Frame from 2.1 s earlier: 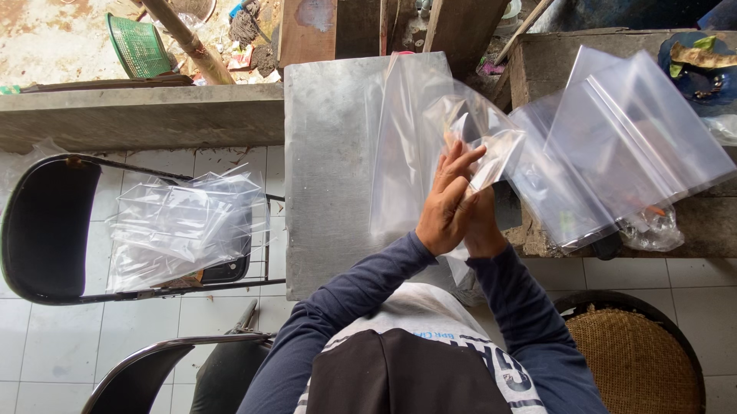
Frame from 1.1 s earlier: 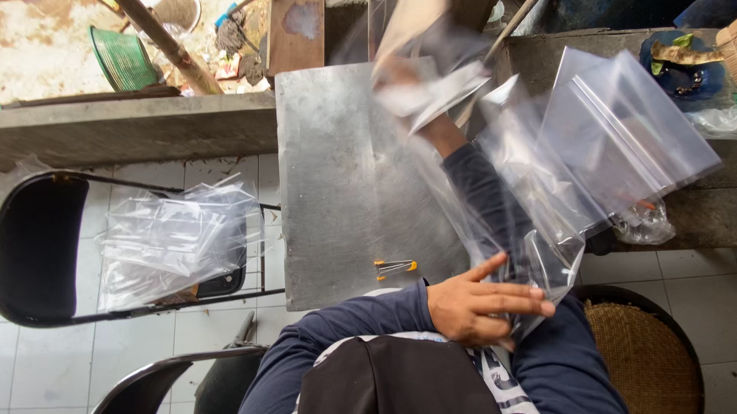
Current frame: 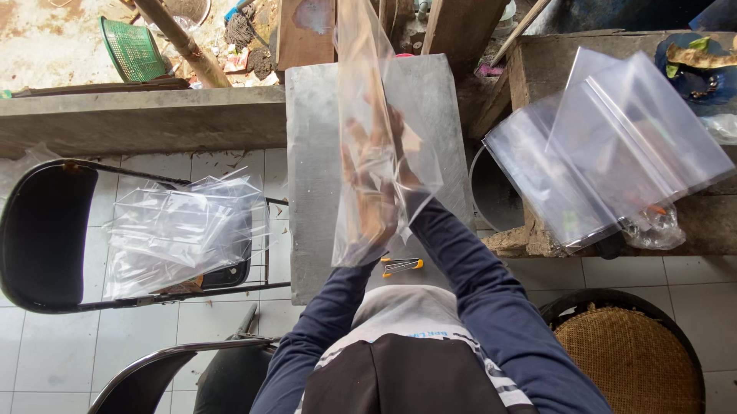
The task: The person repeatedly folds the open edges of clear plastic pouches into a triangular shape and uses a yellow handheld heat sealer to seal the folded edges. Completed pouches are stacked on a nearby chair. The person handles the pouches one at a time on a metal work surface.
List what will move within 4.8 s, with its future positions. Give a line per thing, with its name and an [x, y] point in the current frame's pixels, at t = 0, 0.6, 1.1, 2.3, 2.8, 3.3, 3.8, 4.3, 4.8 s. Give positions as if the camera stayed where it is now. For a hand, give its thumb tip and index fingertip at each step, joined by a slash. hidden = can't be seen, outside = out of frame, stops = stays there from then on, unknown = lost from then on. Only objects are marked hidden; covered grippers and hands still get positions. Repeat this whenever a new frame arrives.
clear plastic pouch: [378, 138] [382, 126] [383, 146] [372, 163] [381, 167] [385, 172] [382, 174] [383, 167] [368, 134]
left hand: [383, 181]/[365, 155] [355, 162]/[338, 144] [353, 214]/[332, 194] [375, 229]/[368, 201] [392, 288]/[398, 285] [377, 178]/[370, 151] [327, 143]/[318, 132] [314, 113]/[314, 116] [293, 110]/[288, 102]
right hand: [342, 162]/[372, 104] [416, 157]/[441, 103] [405, 210]/[406, 185] [314, 211]/[310, 173] [375, 190]/[379, 157] [386, 171]/[392, 142] [423, 133]/[436, 120] [443, 108]/[447, 112] [450, 123]/[442, 98]

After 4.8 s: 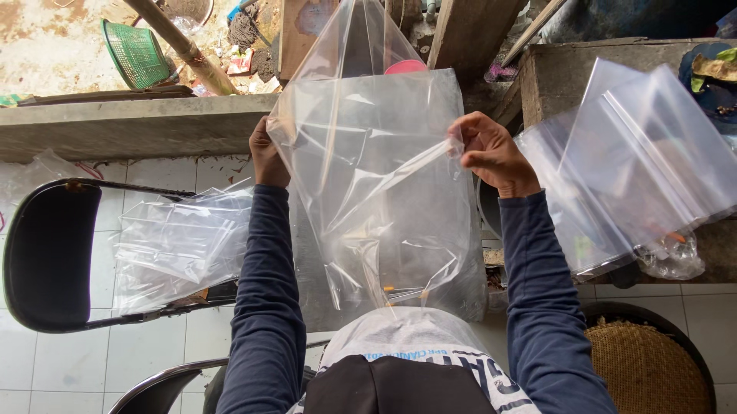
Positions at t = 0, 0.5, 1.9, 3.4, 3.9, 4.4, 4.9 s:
clear plastic pouch: [374, 161] [376, 160] [378, 172] [377, 174] [344, 146] [376, 174] [388, 160]
left hand: [293, 129]/[288, 121] [268, 131]/[271, 128] [236, 152]/[236, 154] [242, 167]/[231, 164] [254, 216]/[254, 217] [413, 254]/[416, 255] [358, 258]/[350, 247]
right hand: [464, 159]/[455, 129] [492, 119]/[491, 122] [514, 144]/[506, 145] [509, 125]/[511, 127] [513, 154]/[521, 142] [422, 213]/[432, 201] [447, 158]/[452, 133]

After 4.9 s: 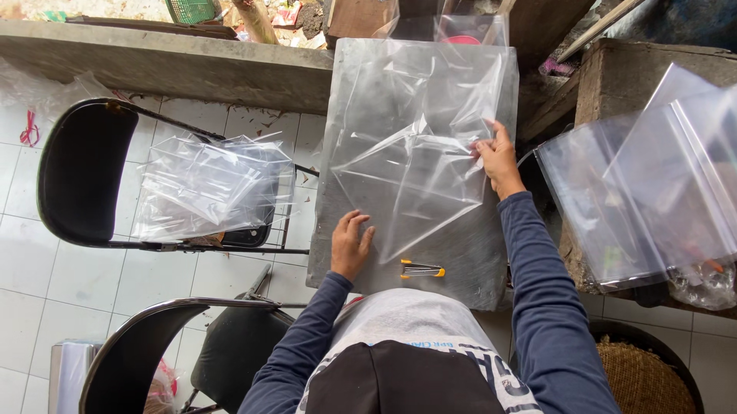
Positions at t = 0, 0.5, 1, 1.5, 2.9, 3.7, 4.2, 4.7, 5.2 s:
clear plastic pouch: [417, 138] [411, 131] [408, 137] [410, 129] [405, 118] [410, 132] [406, 131] [404, 135] [399, 144]
left hand: [371, 229]/[364, 217] [343, 178]/[331, 163] [344, 175]/[343, 184] [327, 63]/[328, 51] [382, 143]/[373, 134] [396, 144]/[397, 151] [401, 128]/[402, 132] [397, 153]/[392, 149] [376, 184]/[372, 184]
right hand: [477, 146]/[487, 121] [449, 150]/[462, 131] [453, 157]/[469, 140] [363, 256]/[341, 230] [353, 244]/[338, 211] [428, 95]/[429, 98] [422, 128]/[422, 130] [426, 147]/[428, 144] [456, 171]/[457, 173]

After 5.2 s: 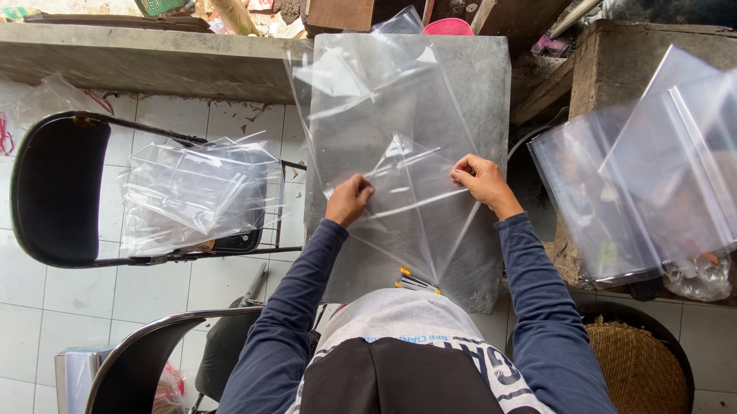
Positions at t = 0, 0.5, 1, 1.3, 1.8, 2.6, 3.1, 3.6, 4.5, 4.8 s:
left hand: [371, 187]/[367, 186] [342, 163]/[330, 169] [232, 292]/[236, 294] [348, 300]/[355, 312] [353, 306]/[360, 315] [268, 306]/[274, 308] [355, 205]/[352, 183] [363, 195]/[335, 167] [410, 244]/[397, 201] [407, 268]/[398, 219]
right hand: [453, 171]/[454, 173] [434, 179]/[451, 187] [446, 191]/[461, 198] [449, 189]/[460, 198] [448, 188]/[457, 196] [446, 191]/[455, 197] [451, 180]/[461, 181] [417, 199]/[424, 167] [389, 177]/[386, 149] [380, 176]/[380, 138]

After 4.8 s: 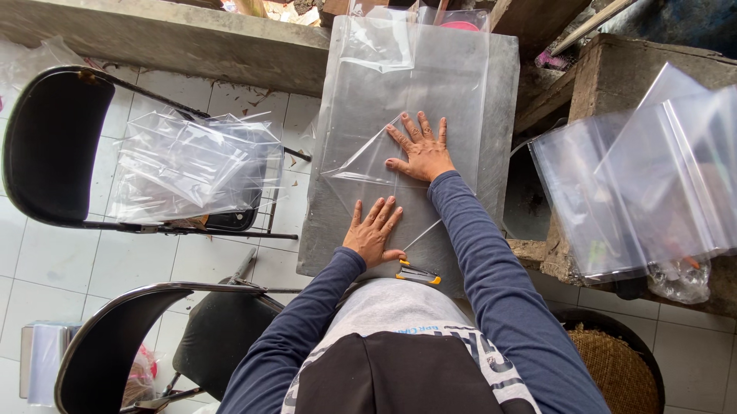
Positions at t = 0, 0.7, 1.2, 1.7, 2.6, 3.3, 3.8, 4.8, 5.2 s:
left hand: [406, 258]/[400, 209] [383, 171]/[356, 143] [333, 175]/[321, 165] [346, 166]/[331, 171] [401, 242]/[399, 201] [381, 242]/[395, 224] [385, 202]/[373, 198] [374, 204]/[371, 198] [397, 218]/[370, 201]
right hand: [386, 165]/[389, 128] [378, 164]/[383, 121] [379, 164]/[384, 122] [379, 164]/[385, 120] [415, 205]/[420, 166] [407, 240]/[404, 218] [418, 211]/[423, 216] [413, 221]/[414, 215] [401, 220]/[413, 210]

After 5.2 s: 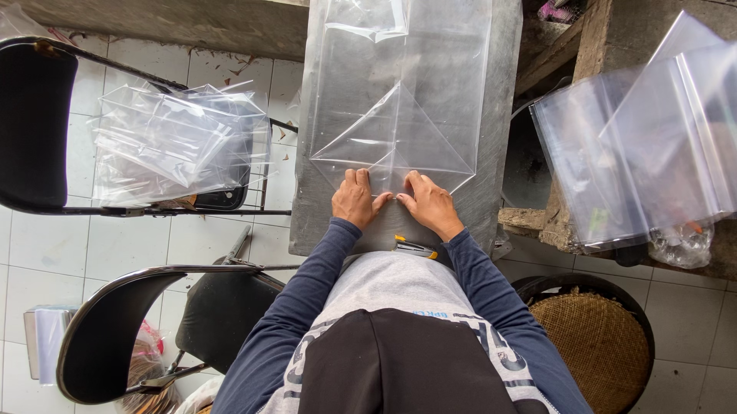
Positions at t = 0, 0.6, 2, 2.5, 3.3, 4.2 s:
left hand: [393, 195]/[364, 177] [343, 190]/[329, 192] [354, 131]/[390, 126] [389, 147]/[391, 139] [377, 147]/[370, 143] [388, 171]/[386, 160]
right hand: [397, 197]/[409, 186] [432, 203]/[446, 197] [389, 112]/[393, 112] [399, 165]/[409, 156] [399, 160]/[421, 127] [396, 156]/[422, 118]

